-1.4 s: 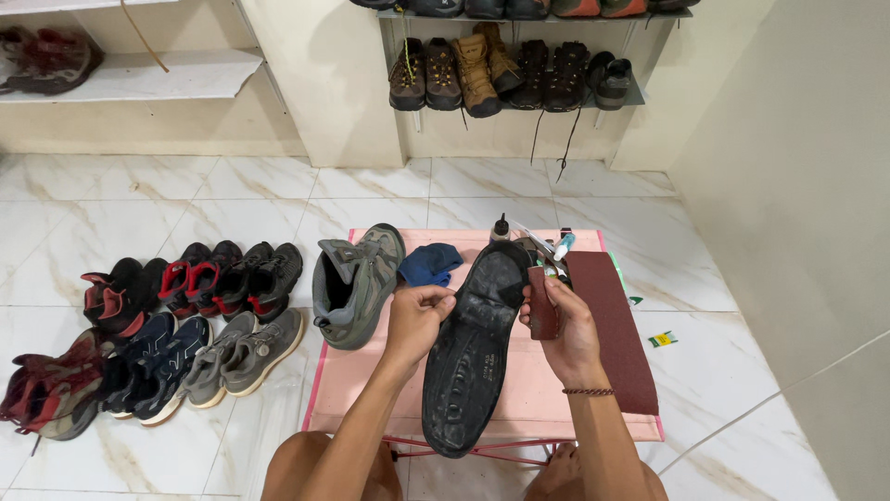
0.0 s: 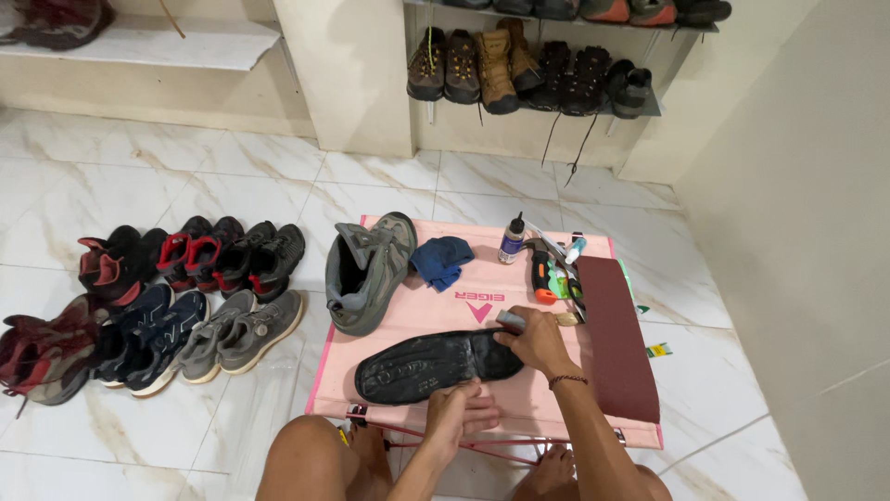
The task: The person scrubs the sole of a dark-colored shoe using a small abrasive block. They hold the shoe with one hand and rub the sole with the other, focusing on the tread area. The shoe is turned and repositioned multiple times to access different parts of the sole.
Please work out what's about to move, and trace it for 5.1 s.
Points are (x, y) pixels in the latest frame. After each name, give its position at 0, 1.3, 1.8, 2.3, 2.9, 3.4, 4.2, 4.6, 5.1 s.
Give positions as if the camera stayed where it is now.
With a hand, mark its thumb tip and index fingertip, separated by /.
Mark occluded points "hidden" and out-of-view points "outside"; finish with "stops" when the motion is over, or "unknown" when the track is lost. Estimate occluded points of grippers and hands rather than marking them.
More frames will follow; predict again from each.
black rubber shoe sole: (438, 365) (455, 327) (458, 326) (466, 325) (471, 323) (474, 322) (482, 322) stops
small folded sandpaper piece: (510, 320) (508, 339) (480, 369) (487, 360) hidden hidden hidden hidden hidden
left hand: (480, 378)/(486, 389) (476, 399)/(454, 346) (481, 396)/(449, 348) stops
right hand: (497, 335)/(504, 325) (507, 334)/(501, 335) (489, 376)/(487, 381) (503, 363)/(501, 376) (502, 358)/(499, 372) (509, 363)/(503, 369) (504, 369)/(498, 377) (501, 382)/(504, 385) (506, 371)/(506, 375)

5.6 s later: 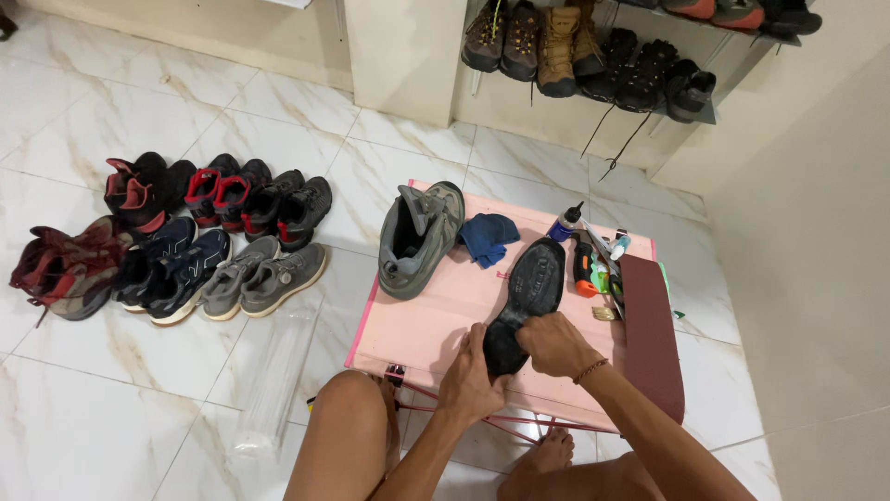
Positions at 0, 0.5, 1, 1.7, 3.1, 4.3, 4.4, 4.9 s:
left hand: (504, 379)/(483, 324) (506, 378)/(479, 323) (502, 378)/(489, 331) (501, 379)/(488, 332) (512, 384)/(494, 340) (512, 381)/(505, 374) stops
right hand: (545, 349)/(545, 352) (542, 348)/(540, 355) (540, 353)/(539, 354) (545, 356)/(544, 358) (592, 315)/(574, 313) (592, 304)/(575, 313) (591, 302)/(574, 312) (595, 309)/(573, 304)

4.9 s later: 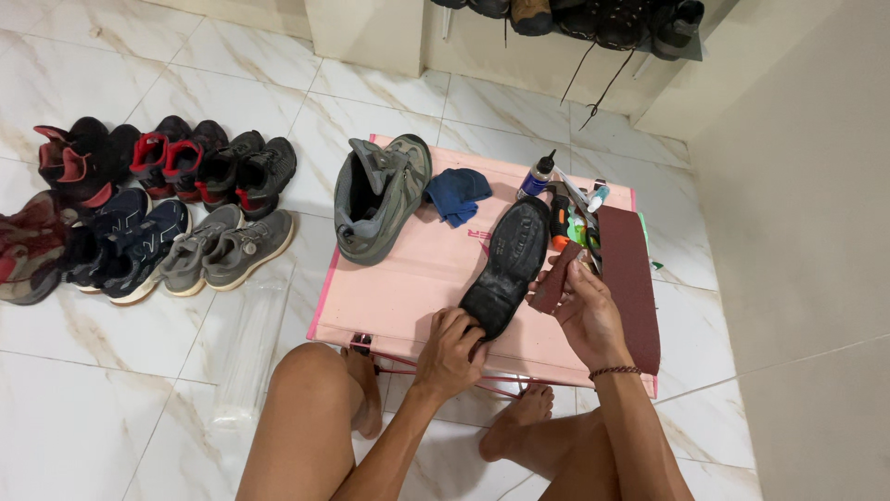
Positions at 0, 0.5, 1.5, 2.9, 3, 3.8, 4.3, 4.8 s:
black rubber shoe sole: (506, 270) (497, 269) (487, 271) (489, 268) stops
small folded sandpaper piece: (556, 278) (553, 287) (523, 308) (517, 316) (517, 315) (518, 314) hidden hidden
left hand: (486, 345)/(482, 338) (488, 347)/(484, 350) (492, 365)/(497, 354) (486, 354)/(492, 360) (485, 352)/(493, 359) (488, 358)/(495, 359) (493, 356)/(497, 359) (497, 354)/(498, 358)
right hand: (573, 266)/(551, 261) (567, 262)/(542, 279) (513, 312)/(517, 305) (521, 304)/(523, 306) (531, 318)/(525, 324) (523, 306)/(525, 305) (524, 328)/(523, 308) (532, 326)/(527, 305)

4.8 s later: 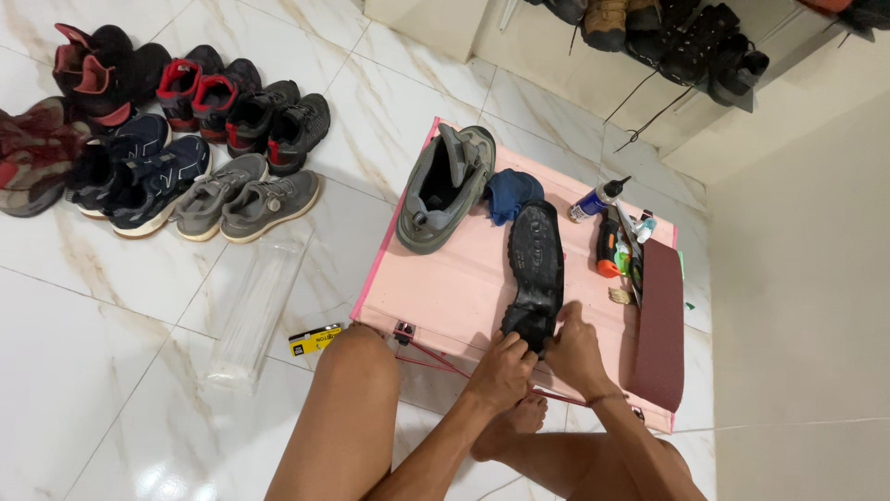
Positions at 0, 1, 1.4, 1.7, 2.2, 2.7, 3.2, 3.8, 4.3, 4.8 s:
small folded sandpaper piece: hidden hidden hidden hidden (555, 348) (560, 325) (590, 325) (633, 325) (567, 325) (571, 330)
left hand: (523, 364)/(523, 368) (520, 366)/(523, 371) (520, 362)/(524, 367) (518, 365)/(523, 369) (521, 366)/(525, 370) (524, 364)/(529, 368) (527, 364)/(531, 369) (567, 372)/(571, 365) (544, 331)/(539, 284) (536, 327)/(540, 285)
right hand: (560, 343)/(561, 322) (560, 340)/(562, 324) (559, 328)/(569, 315) (561, 319)/(573, 308) (558, 349)/(568, 342) (561, 316)/(575, 315) (566, 345)/(582, 338) (631, 320)/(637, 338) (566, 316)/(577, 318) (572, 323)/(580, 321)

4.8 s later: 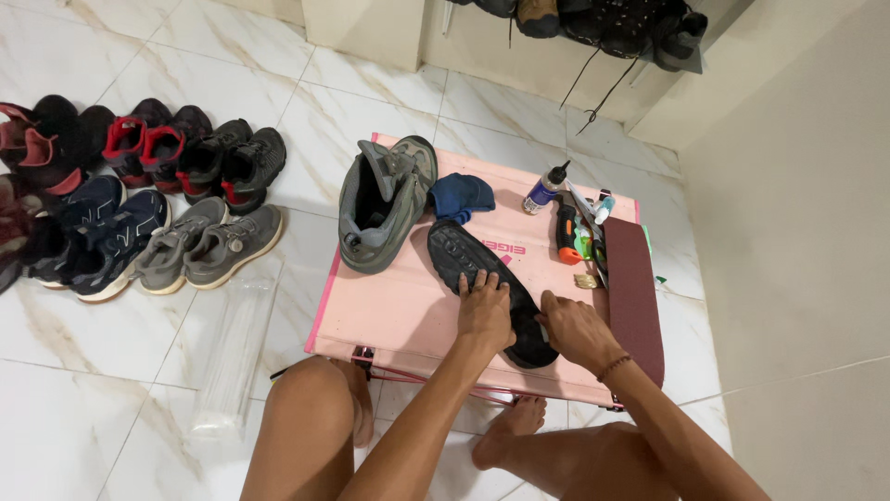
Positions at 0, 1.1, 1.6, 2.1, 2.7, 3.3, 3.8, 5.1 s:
small folded sandpaper piece: (542, 326) (536, 318) (538, 323) (533, 314) (535, 322) (532, 324) (523, 306) (547, 338)
right hand: (542, 319)/(550, 316) (534, 310)/(544, 309) (537, 315)/(546, 313) (531, 308)/(540, 307) (534, 315)/(544, 314) (533, 316)/(541, 316) (524, 296)/(529, 298) (547, 330)/(553, 329)

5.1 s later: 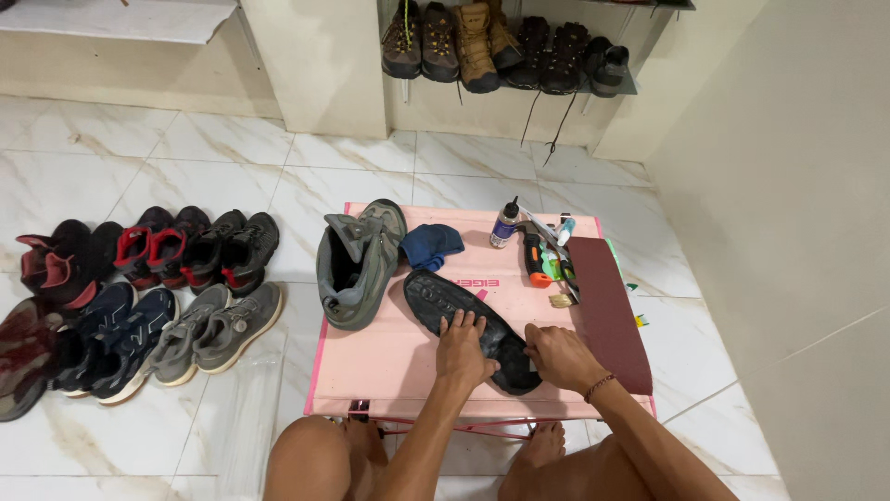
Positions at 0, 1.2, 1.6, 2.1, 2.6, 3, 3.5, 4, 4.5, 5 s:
black rubber shoe sole: (471, 328) (471, 325) (472, 325) (469, 326) (450, 355) (452, 366) (451, 368) stops
small folded sandpaper piece: (531, 359) hidden (581, 334) (555, 322) (583, 320) (530, 323) (502, 318) (500, 320) stops
left hand: (496, 365)/(483, 318) (495, 358)/(483, 316) (496, 360)/(481, 316) (507, 329)/(500, 327) (481, 316)/(474, 319) (492, 333)/(484, 317) (501, 370)/(492, 338) stops
right hand: (530, 351)/(535, 349) (524, 336)/(525, 332) (578, 325)/(589, 326) (559, 311)/(559, 318) (589, 310)/(592, 316) (536, 316)/(536, 311) (502, 309)/(507, 308) (518, 309)/(518, 309) (519, 314)/(510, 306) (496, 313)/(499, 313)

